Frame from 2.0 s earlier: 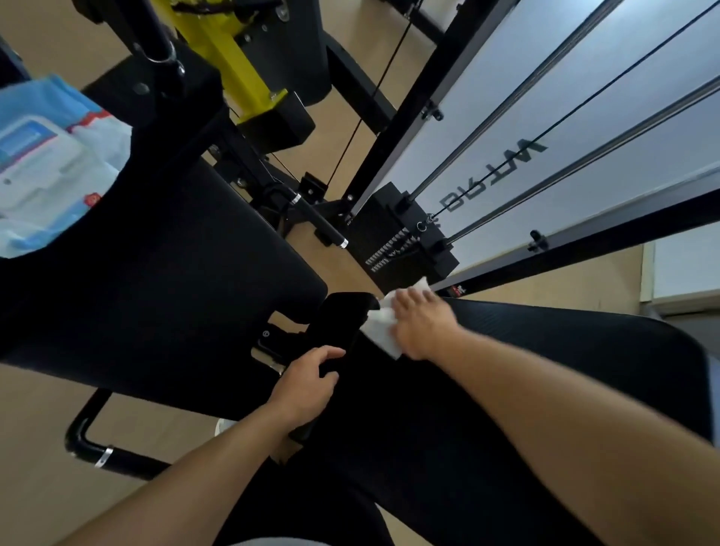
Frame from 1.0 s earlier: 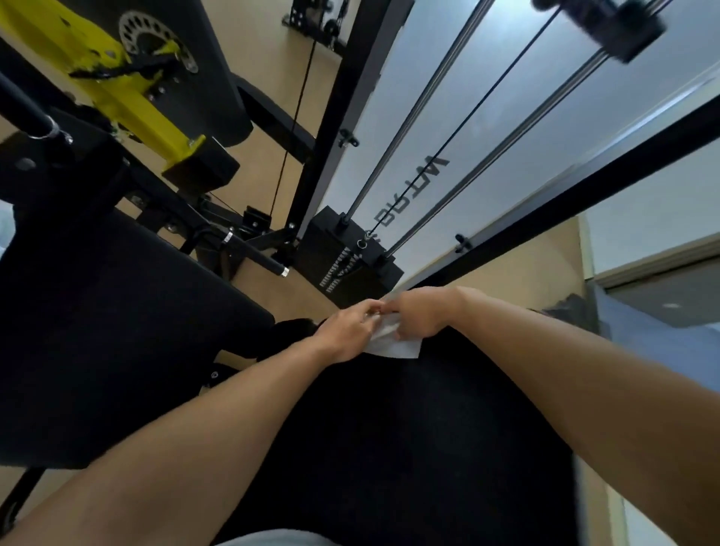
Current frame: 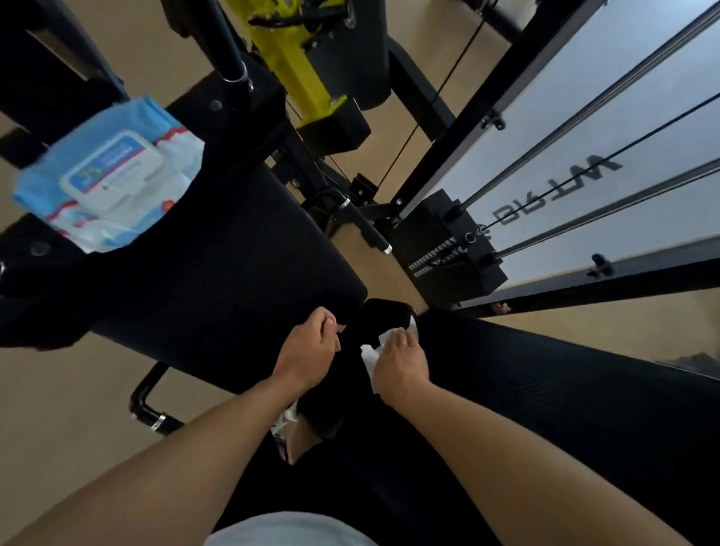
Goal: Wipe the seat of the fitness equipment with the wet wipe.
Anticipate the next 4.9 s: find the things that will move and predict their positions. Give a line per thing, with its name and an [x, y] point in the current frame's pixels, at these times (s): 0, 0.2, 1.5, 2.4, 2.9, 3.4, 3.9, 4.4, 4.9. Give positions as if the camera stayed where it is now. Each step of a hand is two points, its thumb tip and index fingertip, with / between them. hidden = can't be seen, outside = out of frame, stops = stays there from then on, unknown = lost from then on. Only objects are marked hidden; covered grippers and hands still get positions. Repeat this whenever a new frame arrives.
white wet wipe: [384, 350] [342, 436] [404, 335] [379, 323] [384, 314] [359, 316] [387, 308] [374, 305] [364, 319]
left hand: [329, 318]/[335, 336] [335, 339]/[342, 338] [318, 388]/[317, 387] [359, 365]/[356, 342] [378, 331]/[375, 314] [355, 328]/[359, 310] [386, 317]/[401, 293] [369, 309]/[377, 297] [347, 342]/[360, 332]
right hand: [382, 371]/[386, 341] [357, 432]/[358, 401] [412, 342]/[414, 310] [385, 321]/[388, 314] [383, 308]/[393, 308] [359, 310]/[379, 299] [399, 316]/[406, 312] [372, 309]/[383, 295] [349, 338]/[355, 313]

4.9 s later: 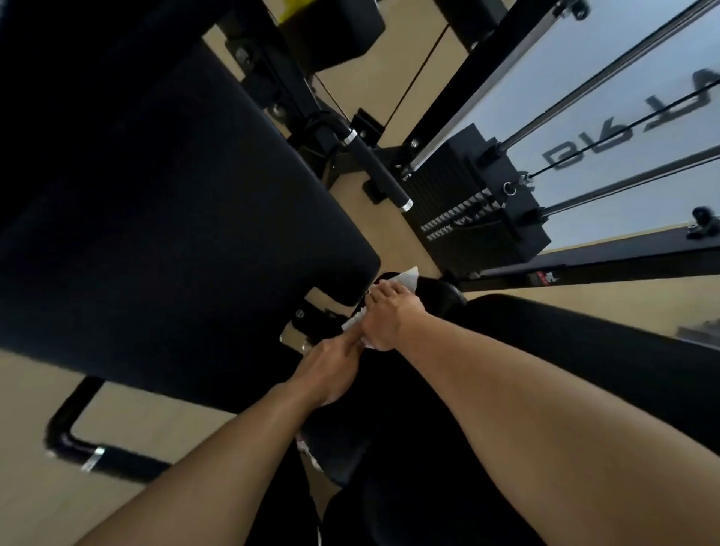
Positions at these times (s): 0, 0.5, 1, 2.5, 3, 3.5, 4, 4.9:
white wet wipe: [380, 301] [333, 407] [355, 467] [336, 471] outside outside outside outside
left hand: [360, 335]/[376, 320] [314, 477]/[327, 440] outside outside outside outside outside outside
right hand: [361, 327]/[367, 292] [318, 452]/[317, 408] [349, 501]/[327, 443] [345, 498]/[328, 462] outside outside outside outside

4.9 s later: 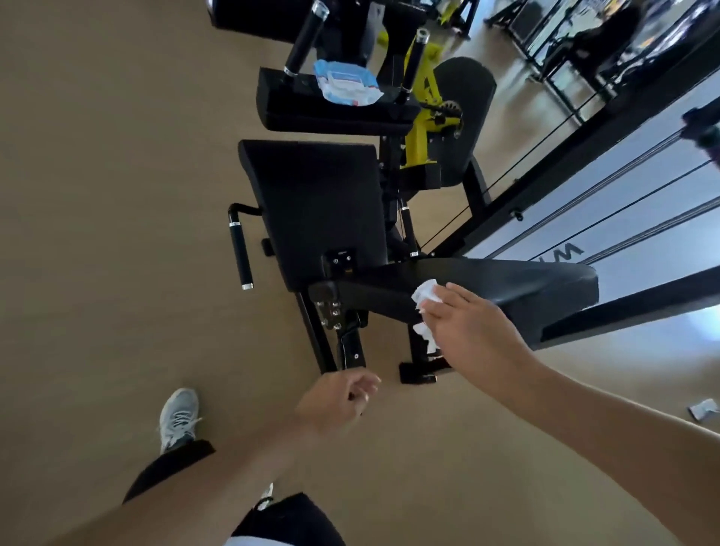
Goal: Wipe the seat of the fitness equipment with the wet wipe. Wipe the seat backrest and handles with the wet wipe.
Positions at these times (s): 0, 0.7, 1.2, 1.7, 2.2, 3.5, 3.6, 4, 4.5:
white wet wipe: [426, 311] [438, 279] [464, 264] [505, 244] [504, 223] [263, 148] [261, 160] [338, 236] [331, 205]
left hand: [364, 389]/[381, 382] [431, 321]/[406, 279] [452, 241]/[450, 261] [464, 270]/[463, 261] [502, 229]/[501, 221] [268, 120]/[277, 119] [273, 134]/[279, 130] [284, 200]/[298, 200] [255, 212]/[264, 212]
right hand: [442, 334]/[433, 318] [450, 269]/[451, 272] [505, 265]/[478, 268] [564, 241]/[553, 234] [536, 203]/[528, 205] [260, 157]/[264, 169] [266, 172]/[274, 182] [342, 231]/[341, 237] [324, 210]/[329, 202]

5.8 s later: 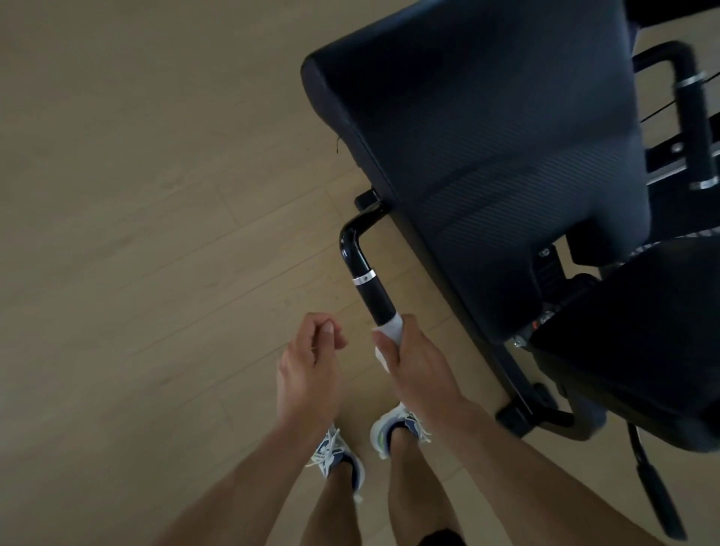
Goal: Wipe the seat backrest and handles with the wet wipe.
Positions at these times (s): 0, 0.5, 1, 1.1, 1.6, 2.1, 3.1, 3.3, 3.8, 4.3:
white wet wipe: [389, 338] [402, 361] [393, 355] [397, 362] [365, 302] [357, 289] [373, 319] [381, 313] [520, 249] [459, 226]
left hand: [324, 325]/[343, 334] [343, 344]/[364, 352] [345, 342]/[367, 347] [346, 339]/[367, 344] [319, 351]/[337, 349] [309, 354]/[325, 350] [337, 343]/[355, 339] [340, 344]/[359, 339] [412, 275]/[421, 268] [409, 212]/[408, 206]
right hand: [373, 331]/[385, 327] [385, 358]/[396, 352] [396, 322]/[386, 345] [384, 341]/[391, 349] [348, 285]/[358, 287] [340, 266]/[354, 273] [350, 309]/[363, 321] [358, 319]/[372, 334] [520, 199]/[517, 216] [425, 245]/[441, 207]

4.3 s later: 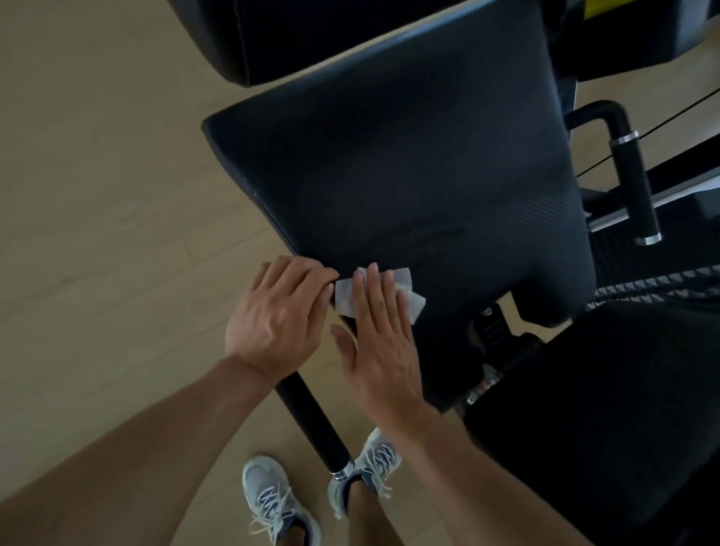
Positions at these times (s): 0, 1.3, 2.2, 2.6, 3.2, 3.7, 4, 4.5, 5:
white wet wipe: [380, 295] [364, 315] [437, 254] [420, 255] [407, 340] [413, 316] [337, 237] [306, 144] [384, 155]
left hand: [320, 283]/[323, 274] [352, 310]/[347, 286] [322, 307]/[361, 281] [320, 306]/[343, 259] [328, 297]/[336, 271] [303, 276]/[307, 287] [287, 268]/[297, 272] [279, 268]/[291, 268] [280, 268]/[293, 267]
right hand: [342, 317]/[362, 273] [355, 324]/[377, 295] [493, 255]/[474, 244] [400, 280]/[411, 250] [389, 341]/[413, 309] [395, 314]/[422, 283] [319, 269]/[321, 221] [283, 150]/[285, 101] [354, 155]/[376, 114]

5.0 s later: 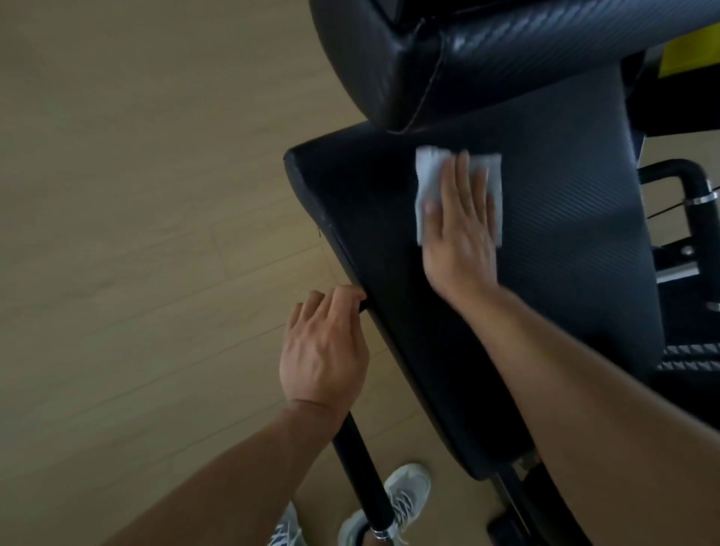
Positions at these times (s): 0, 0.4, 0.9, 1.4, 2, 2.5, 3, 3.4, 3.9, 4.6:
white wet wipe: [459, 196] [450, 294] [489, 204] [533, 313] [512, 253] [499, 319] [552, 336] [531, 351] [515, 406] [501, 406]
left hand: [347, 301]/[356, 300] [356, 311]/[366, 311] [375, 324]/[381, 313] [379, 331]/[387, 319] [376, 377]/[406, 366] [344, 401]/[397, 374] [364, 416]/[402, 397] [354, 410]/[393, 392] [479, 366]/[481, 378] [536, 402]/[515, 381]
right hand: [432, 195]/[455, 156] [432, 308]/[447, 266] [471, 202]/[497, 171] [517, 308]/[548, 288] [498, 255]/[515, 222] [515, 334]/[540, 339] [548, 365]/[579, 389] [542, 370]/[533, 352] [538, 419]/[511, 399] [573, 435]/[536, 395]

